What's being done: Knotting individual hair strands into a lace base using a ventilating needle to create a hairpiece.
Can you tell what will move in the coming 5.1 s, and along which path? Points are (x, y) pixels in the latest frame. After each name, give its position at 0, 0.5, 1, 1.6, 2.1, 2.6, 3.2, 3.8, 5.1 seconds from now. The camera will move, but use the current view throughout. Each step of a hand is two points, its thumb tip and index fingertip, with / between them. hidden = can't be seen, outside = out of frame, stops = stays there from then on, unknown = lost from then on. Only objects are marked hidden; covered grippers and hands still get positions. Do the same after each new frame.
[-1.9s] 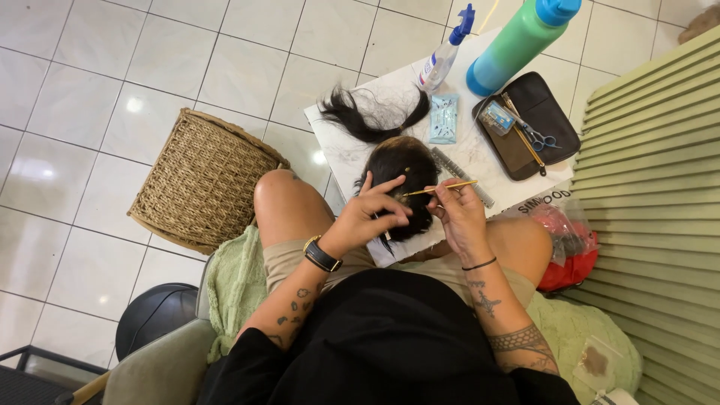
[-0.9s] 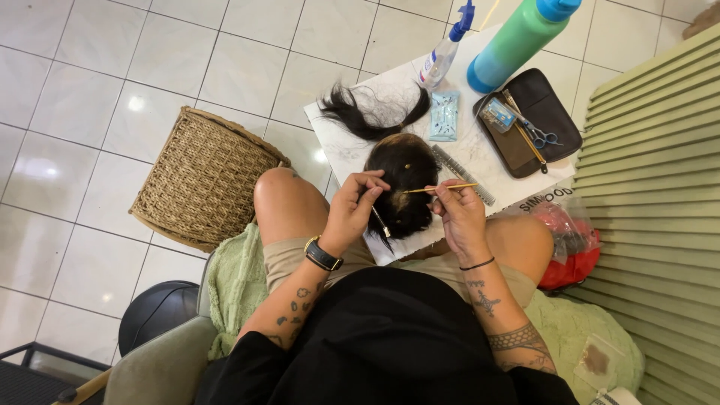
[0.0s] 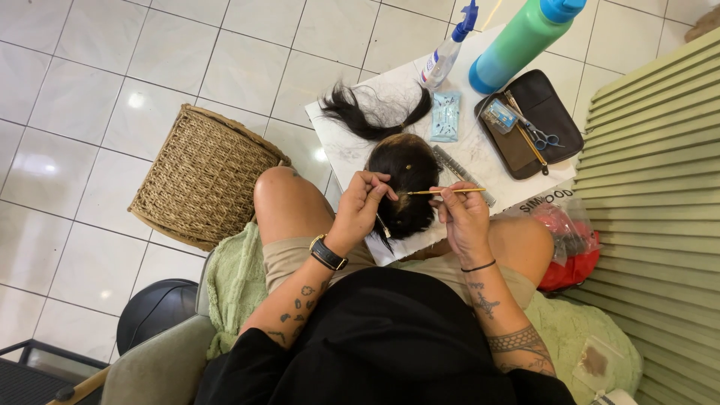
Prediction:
gold ventilating needle: (447, 191) (453, 190) (530, 160) (467, 172) (471, 160) (463, 177) (449, 207) (449, 199) (417, 167)
grey metal comb: (464, 175) (464, 175) (464, 175) (450, 166) (458, 158) (435, 170) (414, 186) (408, 194) (389, 140)
left hand: (382, 186)/(381, 188) (383, 187)/(382, 191) (402, 187)/(396, 187) (292, 97)/(284, 99) (293, 176)/(286, 179) stops
right hand: (447, 190)/(453, 188) (454, 185)/(461, 186) (534, 151)/(532, 152) (458, 188)/(463, 185) (476, 176)/(475, 167) (466, 180)/(457, 175) (453, 196)/(439, 194) (438, 202)/(429, 193) (423, 143)/(411, 141)

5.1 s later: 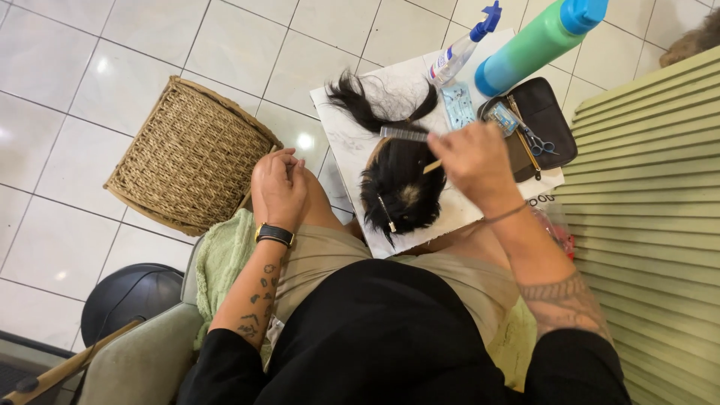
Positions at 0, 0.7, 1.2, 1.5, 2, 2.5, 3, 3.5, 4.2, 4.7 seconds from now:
gold ventilating needle: (434, 165) (453, 250) (504, 197) (464, 171) (508, 179) (464, 214) (437, 267) (463, 256) (481, 197) (459, 191)
grey metal comb: (413, 136) (429, 193) (495, 145) (458, 152) stops
left hand: (303, 159)/(295, 164) (302, 158)/(295, 161) (302, 157)/(295, 161) (304, 158)/(295, 163) (363, 193)/(359, 192) (423, 216)/(417, 214) (419, 257)/(420, 200) (424, 247)/(425, 242) (415, 222)/(408, 224) (415, 225)/(410, 227)
right hand: (443, 141)/(429, 139) (450, 223)/(448, 220) (496, 177)/(502, 171) (457, 171)/(462, 168) (488, 184)/(489, 171) (440, 227)/(436, 221) (434, 252)/(424, 244) (431, 244)/(431, 237) (482, 200)/(480, 191) (455, 188)/(457, 186)

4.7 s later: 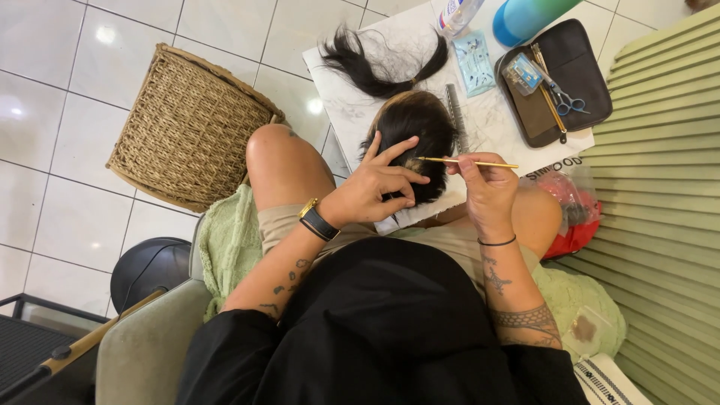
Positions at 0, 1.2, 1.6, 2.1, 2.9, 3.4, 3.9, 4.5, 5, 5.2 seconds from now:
gold ventilating needle: (467, 162) (462, 162) (455, 139) (455, 143) (457, 148) (459, 153) (464, 116) (467, 154) (462, 158) (462, 160)
left hand: (416, 201)/(410, 203) (415, 202)/(410, 203) (417, 201)/(411, 202) (402, 183)/(399, 178) (385, 158)/(386, 158) (391, 161)/(391, 161) (394, 167)/(392, 167) (416, 201)/(407, 202) stops
right hand: (463, 158)/(464, 156) (452, 160)/(464, 160) (449, 136)/(459, 131) (445, 147)/(454, 138) (448, 151)/(456, 143) (452, 154)/(460, 149) (457, 113)/(468, 112) (464, 153)/(467, 148) (454, 157)/(464, 153) (452, 159)/(460, 158)

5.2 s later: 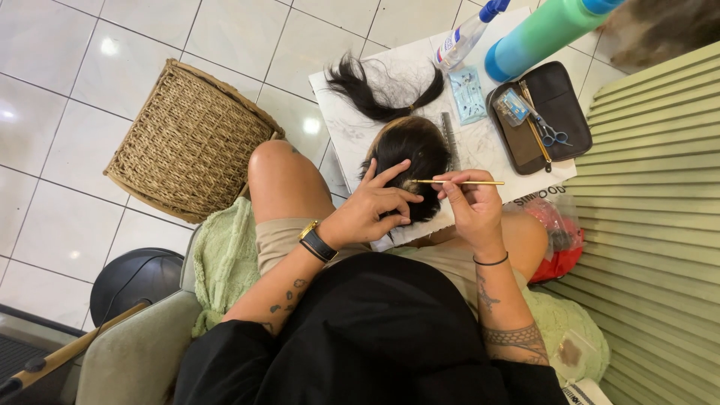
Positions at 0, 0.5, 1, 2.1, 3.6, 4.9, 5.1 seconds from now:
left hand: (412, 221)/(405, 221) (412, 220)/(405, 220) (398, 194)/(396, 192) (390, 179)/(392, 180) (415, 220)/(408, 220) (391, 178)/(390, 178) (385, 178)/(386, 179)

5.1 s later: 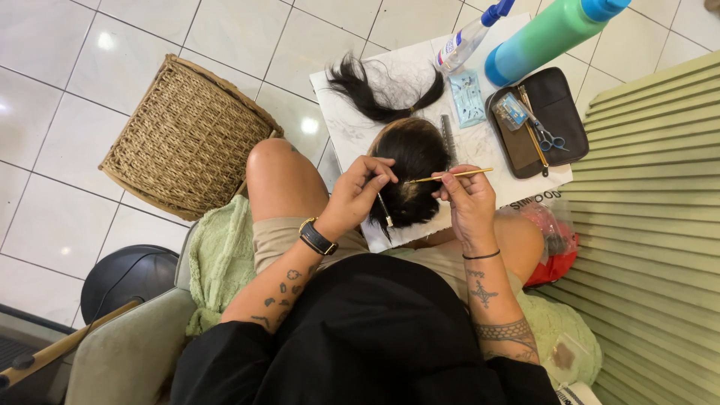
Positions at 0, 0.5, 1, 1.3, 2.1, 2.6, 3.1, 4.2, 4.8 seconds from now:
gold ventilating needle: (450, 175) (455, 180) (478, 142) (507, 152) (459, 182) (450, 173) (451, 179) (453, 181) (469, 159)
left hand: (385, 177)/(386, 177) (392, 178)/(392, 180) (395, 184)/(393, 185) (416, 221)/(409, 221) (415, 225)/(406, 224) (416, 223)/(410, 223) (398, 186)/(396, 183) (389, 176)/(391, 178) (394, 180)/(393, 180)
right hand: (447, 175)/(453, 172) (453, 176)/(461, 177) (471, 136)/(481, 138) (505, 146)/(506, 150) (452, 181)/(460, 178) (448, 172)/(453, 169) (447, 179)/(453, 175) (450, 181)/(458, 178) (464, 153)/(472, 154)

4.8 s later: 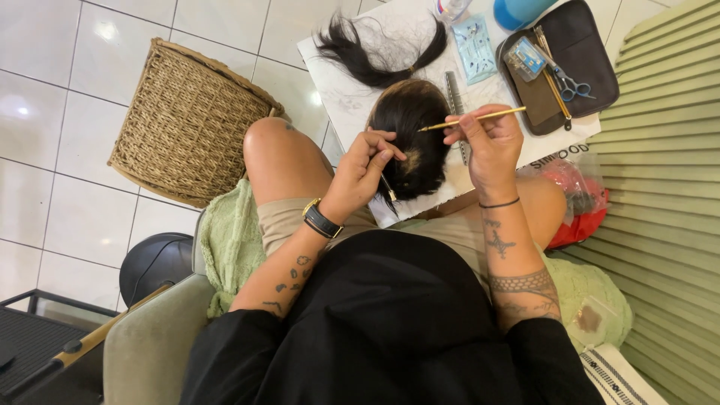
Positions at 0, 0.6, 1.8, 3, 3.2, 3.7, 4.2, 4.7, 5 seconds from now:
gold ventilating needle: (472, 119) (463, 150) (463, 150) (453, 143) (455, 145) (462, 143) (465, 147) (482, 118) (482, 107)
left hand: (389, 151)/(389, 151) (379, 142)/(379, 142) (416, 194)/(409, 193) (394, 153)/(391, 149) (378, 133)/(375, 134) (380, 144)/(380, 143) (384, 146)/(385, 146) (390, 150)/(390, 151) (396, 146)/(396, 147)
right hand: (466, 113)/(476, 114) (459, 148)/(466, 149) (458, 150)/(466, 146) (449, 146)/(455, 139) (450, 147)/(456, 141) (459, 144)/(467, 138) (462, 141)/(470, 143) (478, 113)/(487, 113) (479, 102)/(488, 102)

